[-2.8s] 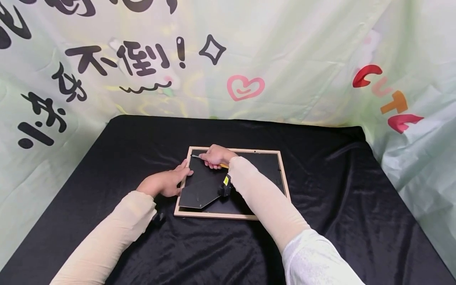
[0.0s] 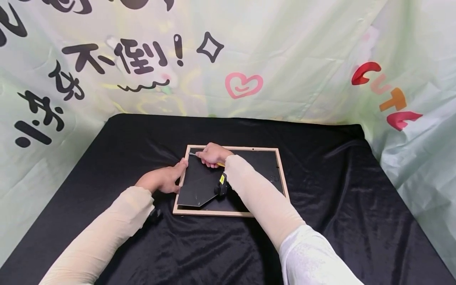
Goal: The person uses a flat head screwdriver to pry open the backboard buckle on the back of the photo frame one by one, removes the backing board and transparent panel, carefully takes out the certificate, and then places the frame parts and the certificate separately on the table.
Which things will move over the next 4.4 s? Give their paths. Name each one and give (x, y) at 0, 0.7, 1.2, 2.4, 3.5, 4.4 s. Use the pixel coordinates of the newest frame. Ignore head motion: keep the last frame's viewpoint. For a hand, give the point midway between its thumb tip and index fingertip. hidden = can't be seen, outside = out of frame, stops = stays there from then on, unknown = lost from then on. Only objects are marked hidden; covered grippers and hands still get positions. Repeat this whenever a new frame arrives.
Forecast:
yellow-handled flat head screwdriver: (212, 161) (211, 161) (211, 161) (211, 162) (211, 161) (224, 159)
right hand: (204, 160) (203, 160) (203, 160) (203, 160) (203, 159) (215, 156)

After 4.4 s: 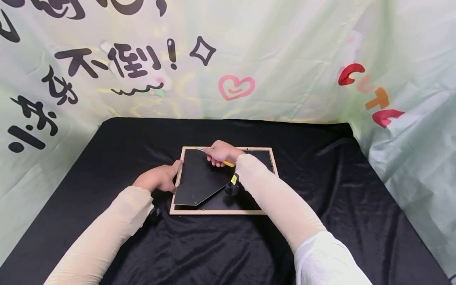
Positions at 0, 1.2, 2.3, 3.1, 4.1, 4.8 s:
yellow-handled flat head screwdriver: (219, 159) (276, 172) (287, 178) (286, 180) (286, 180) (291, 182)
left hand: (184, 176) (187, 172) stops
right hand: (209, 156) (271, 168) (283, 176) (286, 175) stops

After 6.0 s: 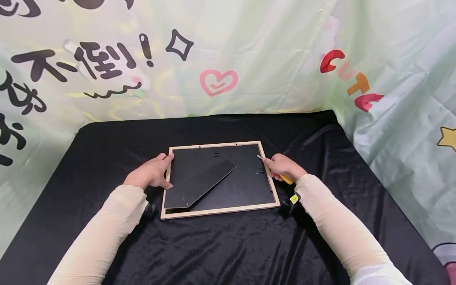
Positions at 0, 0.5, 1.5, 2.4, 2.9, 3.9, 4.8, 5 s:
yellow-handled flat head screwdriver: (276, 170) (276, 170) (278, 173) (287, 200) (286, 211) (285, 212) (286, 208) (287, 208)
right hand: (271, 166) (271, 167) (273, 166) (281, 190) (282, 205) (280, 200) stops

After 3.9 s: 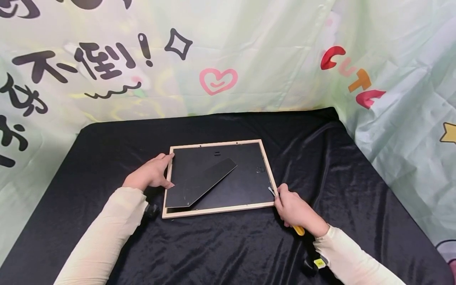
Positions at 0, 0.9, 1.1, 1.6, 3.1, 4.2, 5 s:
yellow-handled flat head screwdriver: (286, 211) (285, 206) (286, 206) (286, 207) (283, 201) (283, 197) (290, 197)
right hand: (281, 198) (279, 195) (280, 195) (280, 197) (280, 191) (280, 190) (284, 188)

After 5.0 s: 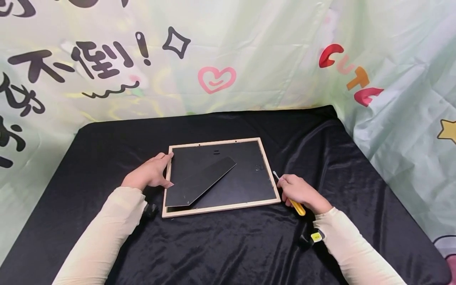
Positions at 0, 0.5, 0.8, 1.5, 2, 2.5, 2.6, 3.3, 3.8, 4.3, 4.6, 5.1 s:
yellow-handled flat head screwdriver: (289, 195) (298, 180) (308, 186) (311, 193) stops
black backing board with stand: (219, 174) (219, 174) (219, 174) (219, 174) (219, 174) (219, 174) (217, 174) (219, 170) (222, 166) (238, 158) (248, 149) (283, 134)
right hand: (283, 186) (292, 175) (307, 178) (295, 167) (247, 163) (216, 176) (215, 175) (215, 169) (221, 151) (239, 133) (254, 118) (300, 107)

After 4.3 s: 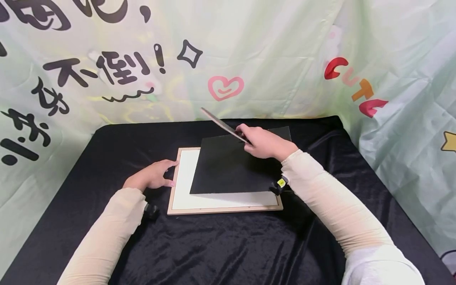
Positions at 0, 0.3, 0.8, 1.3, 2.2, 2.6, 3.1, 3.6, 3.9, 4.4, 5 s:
black backing board with stand: (243, 162) (253, 154) (288, 141) (302, 136) (308, 140) stops
left hand: (178, 174) (179, 174) (179, 174) (179, 174) (179, 174) (179, 174) (177, 176) (191, 181) (205, 191) (206, 196) unknown
right hand: (244, 138) (260, 124) (305, 115) (323, 118) (323, 125) (314, 135) (309, 140) (284, 157) (263, 179) (258, 192) (258, 187)

